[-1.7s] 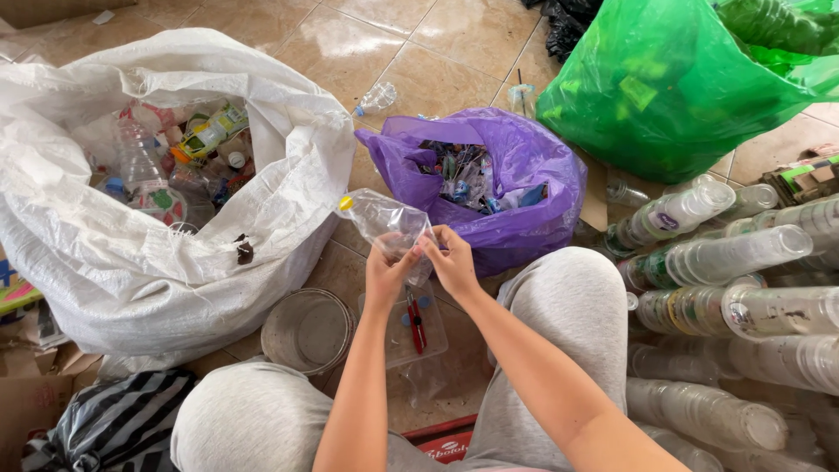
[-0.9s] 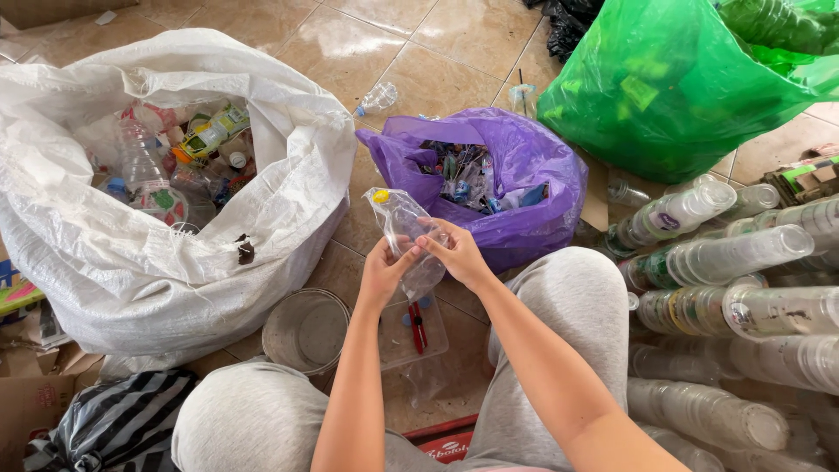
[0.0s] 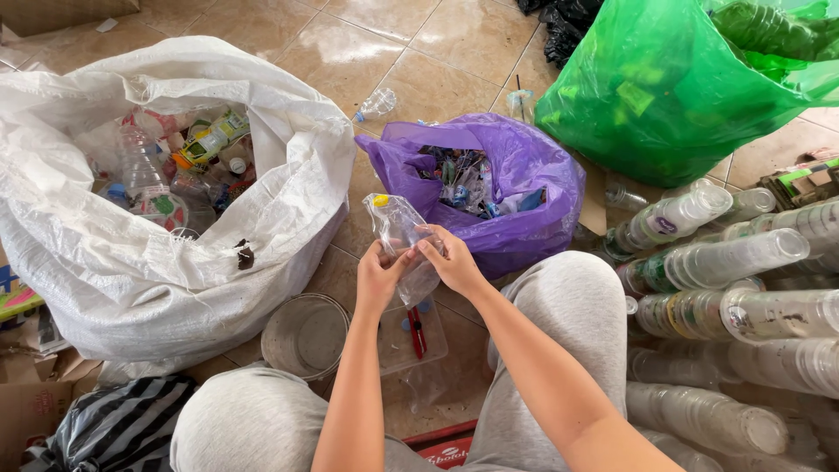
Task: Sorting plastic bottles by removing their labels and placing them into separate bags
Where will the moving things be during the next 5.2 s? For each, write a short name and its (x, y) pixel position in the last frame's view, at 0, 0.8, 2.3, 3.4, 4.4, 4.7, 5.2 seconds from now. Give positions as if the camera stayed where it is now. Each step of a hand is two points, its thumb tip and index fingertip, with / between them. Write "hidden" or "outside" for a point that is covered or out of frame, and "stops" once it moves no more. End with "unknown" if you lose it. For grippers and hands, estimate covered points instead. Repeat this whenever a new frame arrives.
clear plastic bottle with yellow top: (404, 245) (403, 249) (402, 147) hidden hidden hidden hidden
left hand: (414, 251)/(402, 246) (414, 252)/(400, 260) (371, 248)/(369, 245) (353, 256)/(356, 254) (270, 170)/(260, 169) (241, 167)/(220, 164) (219, 157)/(206, 167)
right hand: (420, 243)/(414, 229) (416, 244)/(415, 234) (404, 152)/(423, 158) (300, 169)/(289, 167) (342, 199)/(331, 187) (352, 196)/(337, 190) (333, 198)/(322, 205)

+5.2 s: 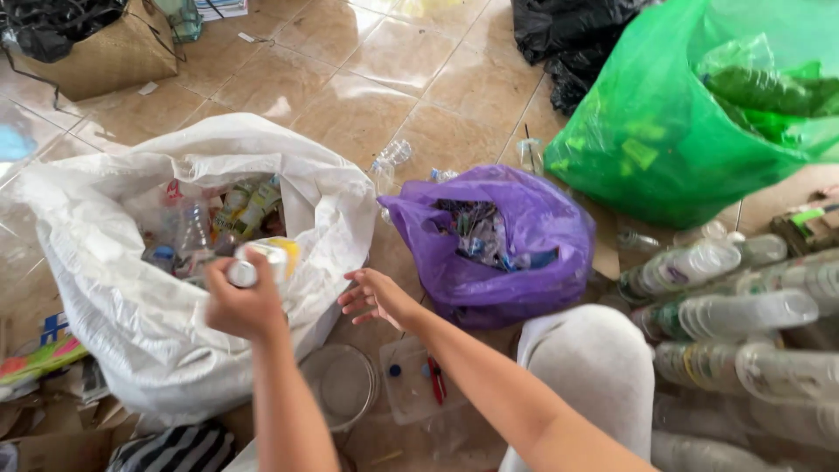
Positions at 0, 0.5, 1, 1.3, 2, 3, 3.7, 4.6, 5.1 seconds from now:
Orange Water plastic bottle: (266, 261) (391, 337) (393, 353) (387, 359) (394, 323) (397, 309) (400, 349) (407, 354) (388, 331)
white bottle cap: (241, 273) (349, 369) (351, 361) (337, 356) (358, 289) hidden (434, 286) (459, 279) (424, 264)
left hand: (248, 250)/(237, 262) (361, 350)/(360, 354) (355, 366)/(353, 340) (336, 362)/(336, 341) (419, 326)/(374, 304) (403, 347)/(374, 292) (410, 364)/(410, 334) (385, 319)/(426, 365) (389, 330)/(393, 322)
right hand: (358, 273)/(345, 276) (421, 301)/(423, 305) (418, 328)/(413, 351) (408, 332)/(404, 360) (422, 316)/(405, 337) (425, 261)/(434, 275) (428, 274)/(442, 288) (459, 258)/(457, 274) (434, 267)/(417, 240)

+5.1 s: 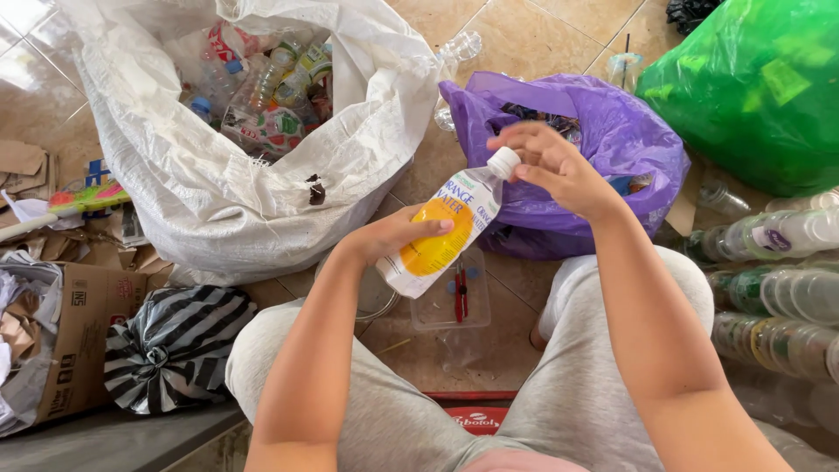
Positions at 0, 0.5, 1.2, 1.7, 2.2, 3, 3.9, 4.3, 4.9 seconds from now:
Orange Water plastic bottle: (443, 229) (443, 233) (415, 205) (409, 213) (334, 302) (357, 252) (419, 218) (426, 224) (425, 228)
white bottle cap: (505, 161) (507, 170) (453, 289) (451, 279) (448, 269) stops
red utility knife: (460, 292) (460, 292) (460, 292) (460, 292) (456, 281) (460, 272) (492, 217) (486, 226) (478, 232)
left hand: (447, 225)/(449, 225) (438, 219)/(446, 230) (427, 209)/(422, 201) (424, 225)/(400, 192) (356, 290)/(325, 294) (368, 225)/(354, 230) (405, 193)/(399, 178) (395, 188)/(426, 192) (382, 187)/(444, 195)
right hand: (516, 166)/(505, 132) (513, 165)/(498, 158) (454, 282)/(457, 287) (453, 303)/(454, 300) (450, 304)/(449, 293) (461, 294)/(457, 284) (490, 230)/(483, 194) (485, 238)/(476, 199) (474, 241)/(464, 201)

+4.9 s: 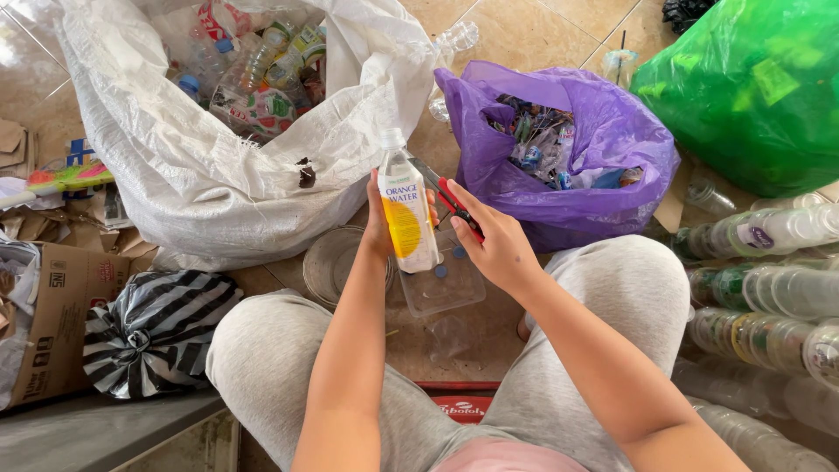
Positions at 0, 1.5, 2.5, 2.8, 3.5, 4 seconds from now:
Orange Water plastic bottle: (408, 210) (385, 181) (348, 180) (339, 188) (435, 195) (432, 190)
red utility knife: (454, 205) (428, 213) (429, 236) (428, 244) (485, 189) (481, 191)
left hand: (366, 168)/(427, 178) (337, 158)/(366, 158) (295, 169)/(320, 163) (285, 174)/(321, 168) (387, 159)/(444, 164) (391, 161)/(438, 165)
right hand: (453, 218)/(443, 178) (438, 236)/(424, 199) (445, 260)/(425, 226) (445, 266)/(426, 234) (450, 236)/(475, 212) (451, 225)/(475, 218)

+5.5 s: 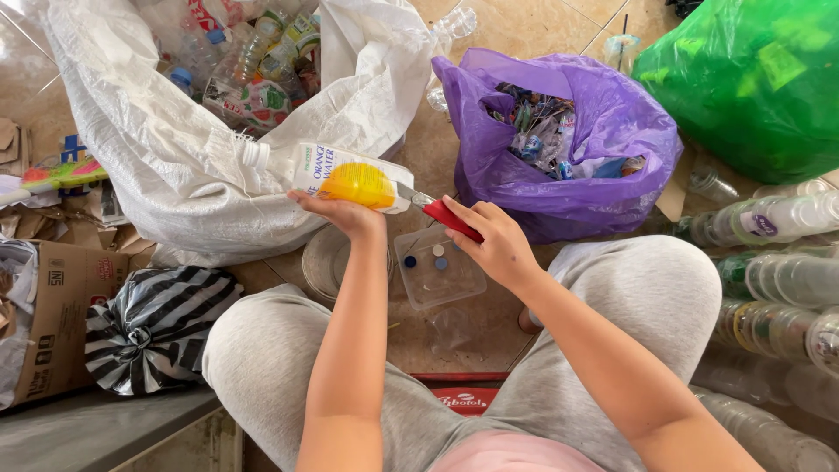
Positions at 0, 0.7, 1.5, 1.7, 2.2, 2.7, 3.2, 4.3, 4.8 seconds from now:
Orange Water plastic bottle: (341, 177) (370, 170) (373, 171) (372, 172) (407, 183) (426, 185) (443, 193) (452, 209) (457, 210)
red utility knife: (443, 214) (452, 218) (451, 217) (451, 216) (498, 181) (487, 201) (512, 168) (508, 170) (507, 173)
left hand: (289, 192)/(290, 183) (314, 174)/(340, 152) (338, 170)/(332, 153) (336, 177)/(334, 155) (357, 159)/(385, 150) (374, 160)/(410, 161) (402, 160)/(431, 165) (427, 166)/(454, 183) (427, 173)/(452, 185)
right hand: (449, 231)/(444, 199) (446, 232)/(447, 199) (443, 229)/(448, 198) (441, 230)/(447, 198) (462, 216)/(489, 202) (464, 202)/(481, 208) (486, 188)/(493, 190) (467, 192)/(489, 192) (473, 188)/(492, 192)

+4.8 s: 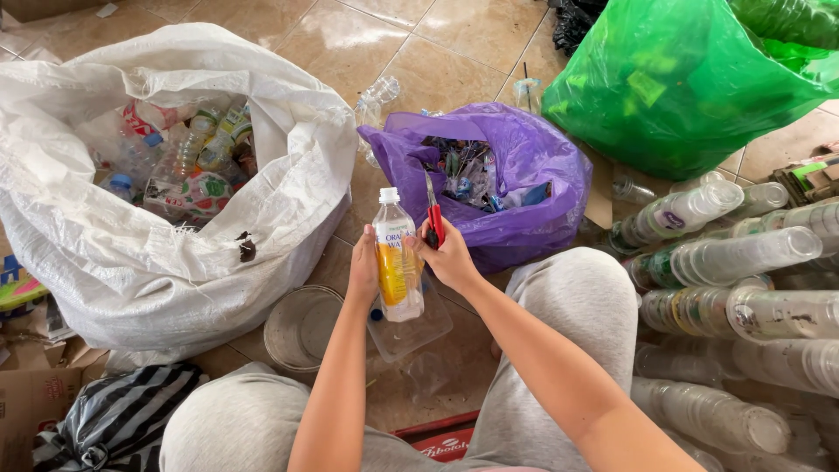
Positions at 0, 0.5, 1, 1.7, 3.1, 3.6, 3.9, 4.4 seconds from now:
Orange Water plastic bottle: (397, 258) (402, 259) (398, 257) (386, 258) (393, 259) (394, 256) (380, 245) (364, 242)
red utility knife: (434, 218) (435, 217) (463, 206) (465, 206) (469, 203) (483, 200) (470, 202) (439, 221)
left hand: (364, 228)/(391, 235) (402, 231)/(393, 224) (386, 221)/(381, 203) (342, 221)/(384, 230) (377, 232)/(394, 229) (382, 229)/(390, 221) (375, 219)/(357, 213) (332, 219)/(316, 222)
right hand: (407, 237)/(425, 237) (410, 234)/(427, 236) (438, 215)/(443, 219) (437, 215)/(445, 222) (439, 215)/(451, 221) (452, 209)/(462, 216) (439, 215)/(456, 223) (404, 255)/(429, 243)

